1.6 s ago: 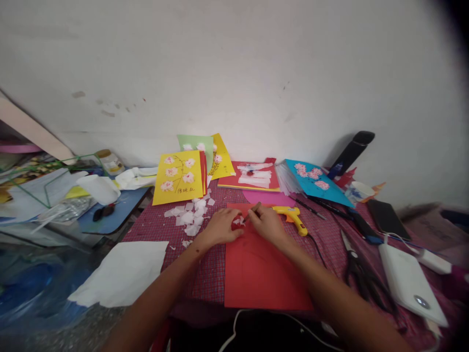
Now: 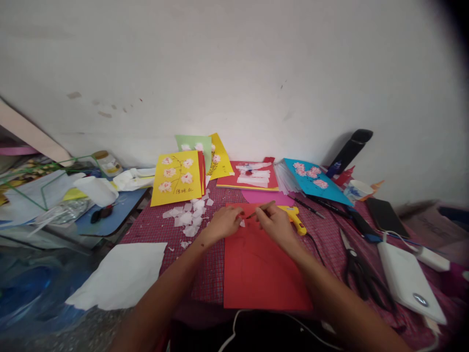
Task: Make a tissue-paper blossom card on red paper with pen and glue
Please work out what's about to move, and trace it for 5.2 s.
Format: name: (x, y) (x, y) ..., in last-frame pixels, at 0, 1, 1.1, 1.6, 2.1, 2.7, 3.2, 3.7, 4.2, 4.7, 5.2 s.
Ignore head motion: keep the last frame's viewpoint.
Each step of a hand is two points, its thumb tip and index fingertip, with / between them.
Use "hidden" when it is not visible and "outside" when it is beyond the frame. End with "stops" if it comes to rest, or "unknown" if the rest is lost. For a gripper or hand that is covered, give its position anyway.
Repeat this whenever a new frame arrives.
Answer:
tan pen: (261, 208) (261, 217) (262, 217) (270, 218) (274, 229) (257, 237) (258, 240) (273, 252) (248, 218) (242, 212) (242, 211)
pale pink tissue piece: hidden hidden hidden hidden (207, 195) (229, 228) (232, 234) (243, 256) (237, 223) stops
left hand: (240, 218)/(244, 215) (238, 221)/(241, 219) (238, 221)/(241, 219) (219, 213)/(222, 212) (211, 203)/(210, 206) (229, 225)/(228, 229) (232, 234)/(234, 235) (242, 257)/(245, 260) (237, 230)/(238, 233) (233, 223)/(236, 227) (231, 224)/(235, 225)
right hand: (258, 209)/(257, 215) (255, 218)/(251, 220) (255, 218)/(251, 219) (261, 220)/(258, 219) (268, 231)/(265, 230) (253, 239)/(245, 236) (253, 241)/(247, 239) (266, 248)/(261, 249) (243, 222)/(242, 228) (240, 217)/(239, 221) (240, 217)/(238, 221)

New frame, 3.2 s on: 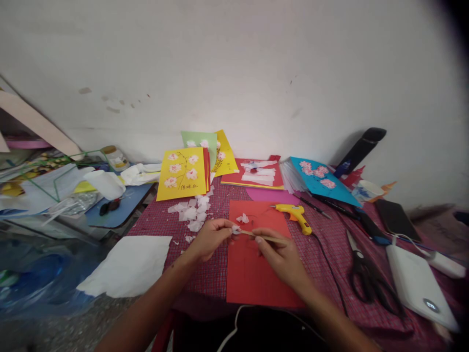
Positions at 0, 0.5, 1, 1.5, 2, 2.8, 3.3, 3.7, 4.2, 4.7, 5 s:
tan pen: (262, 237) (277, 250) (252, 215) (246, 209) (246, 209) (250, 209) (249, 210) (247, 209) (251, 208) (272, 229) (271, 241)
pale pink tissue piece: (236, 230) (247, 252) (241, 220) stops
left hand: (236, 230)/(238, 231) (246, 253)/(249, 257) (240, 226)/(242, 230) (237, 220)/(239, 224) (234, 221)/(239, 222) (236, 219)/(238, 224) (235, 220)/(238, 223) (238, 220)/(239, 223) (237, 220)/(238, 223) (227, 244)/(229, 248) (188, 210)/(191, 210)
right hand: (257, 238)/(251, 235) (270, 245)/(265, 246) (247, 219)/(246, 225) (244, 214)/(243, 218) (244, 214)/(242, 218) (247, 212)/(245, 217) (245, 213)/(242, 219) (244, 214)/(242, 218) (249, 210)/(247, 216) (263, 230)/(260, 233) (264, 243)/(261, 244)

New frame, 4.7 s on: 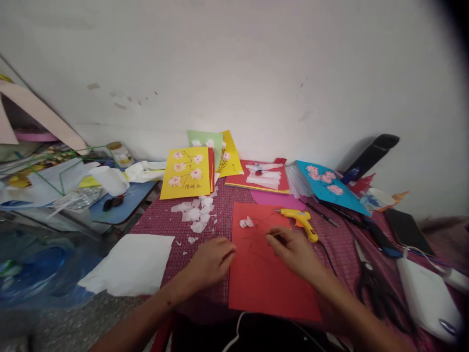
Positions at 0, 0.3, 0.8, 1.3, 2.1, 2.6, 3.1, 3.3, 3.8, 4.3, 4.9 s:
tan pen: (278, 236) (277, 248) (276, 252) (275, 254) (264, 241) (279, 239) (275, 245) (278, 247) (274, 247) (262, 214) (262, 213)
pale pink tissue piece: hidden (195, 212) (195, 215) (200, 215) (246, 246) (243, 237) (246, 241) (249, 248) (254, 252) (252, 224) (248, 221)
left hand: (231, 248)/(233, 253) (192, 210)/(195, 210) (192, 219)/(199, 213) (203, 216)/(202, 221) (248, 246)/(246, 241) (247, 236)/(245, 236) (252, 241)/(252, 240) (256, 253)/(255, 248) (255, 251)/(257, 258) (251, 226)/(252, 231) (243, 221)/(251, 219)
right hand: (269, 236)/(265, 239) (270, 249)/(266, 250) (269, 253)/(265, 255) (268, 253)/(264, 256) (252, 241)/(252, 237) (271, 241)/(262, 233) (267, 246)/(258, 246) (271, 245)/(264, 254) (267, 245)/(262, 246) (261, 220)/(259, 227) (259, 218)/(257, 226)

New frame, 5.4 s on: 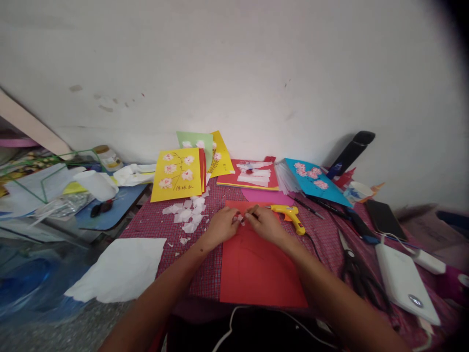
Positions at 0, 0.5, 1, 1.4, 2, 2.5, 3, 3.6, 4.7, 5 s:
tan pen: (251, 210) (250, 212) (247, 208) (249, 208) (254, 206) (285, 241) (276, 274) (269, 263) (267, 250) (253, 235)
pale pink tissue piece: hidden hidden hidden hidden hidden hidden (186, 212) (186, 208) (237, 256) (240, 245)
left hand: (239, 218)/(238, 220) (238, 217)/(239, 217) (241, 224)/(239, 221) (240, 221)/(238, 222) (241, 222)/(240, 221) (197, 220)/(203, 219) (182, 213)/(185, 212) (187, 211)/(186, 216) (235, 258)/(235, 250) (236, 244)/(236, 245)
right hand: (249, 216)/(246, 222) (248, 217)/(244, 223) (245, 213)/(244, 219) (245, 213)/(244, 218) (249, 209)/(251, 214) (277, 242)/(273, 241) (268, 276)/(263, 273) (263, 266)/(256, 262) (260, 247)/(256, 249) (250, 232)/(250, 236)

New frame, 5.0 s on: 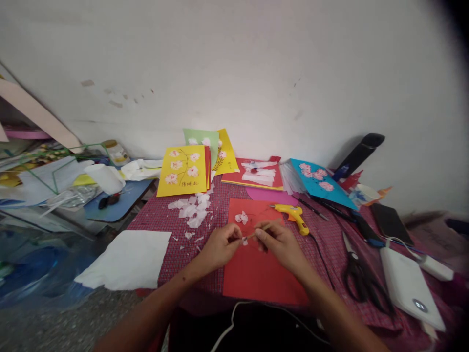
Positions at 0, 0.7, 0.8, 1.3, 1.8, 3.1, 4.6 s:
tan pen: (257, 232) (248, 207) (247, 207) (247, 208) (248, 209) (264, 241) (250, 236)
pale pink tissue piece: (244, 241) (242, 218) stops
pale pink tissue piece: hidden hidden hidden hidden hidden (192, 211) (221, 231)
left hand: (240, 240)/(240, 241) (239, 222)/(240, 222) (239, 222)/(240, 223) (236, 223)/(239, 223) (235, 224)/(238, 223) (190, 213)/(189, 214) (221, 227)/(219, 232)
right hand: (255, 228)/(255, 233) (246, 212)/(245, 217) (245, 212)/(245, 217) (246, 213)/(245, 218) (247, 215)/(243, 220) (258, 238)/(256, 248) (245, 237)/(239, 238)

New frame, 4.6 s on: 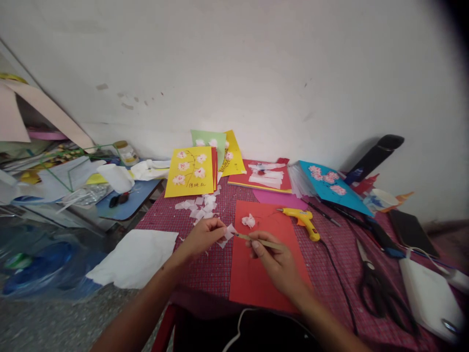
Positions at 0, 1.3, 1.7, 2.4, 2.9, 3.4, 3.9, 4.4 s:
tan pen: (259, 241) (262, 242) (259, 213) (256, 212) (256, 212) (256, 213) (257, 214) (260, 214)
pale pink tissue piece: (228, 234) (244, 247) (250, 223) stops
left hand: (228, 230)/(226, 235) (245, 248)/(244, 250) (248, 228)/(249, 231) (243, 223)/(247, 226) stops
right hand: (254, 242)/(247, 242) (261, 241)/(262, 247) (252, 215)/(256, 223) (251, 216)/(252, 220) (251, 215)/(252, 219) (251, 217)/(250, 221) (251, 216)/(251, 220) (255, 214)/(254, 220)

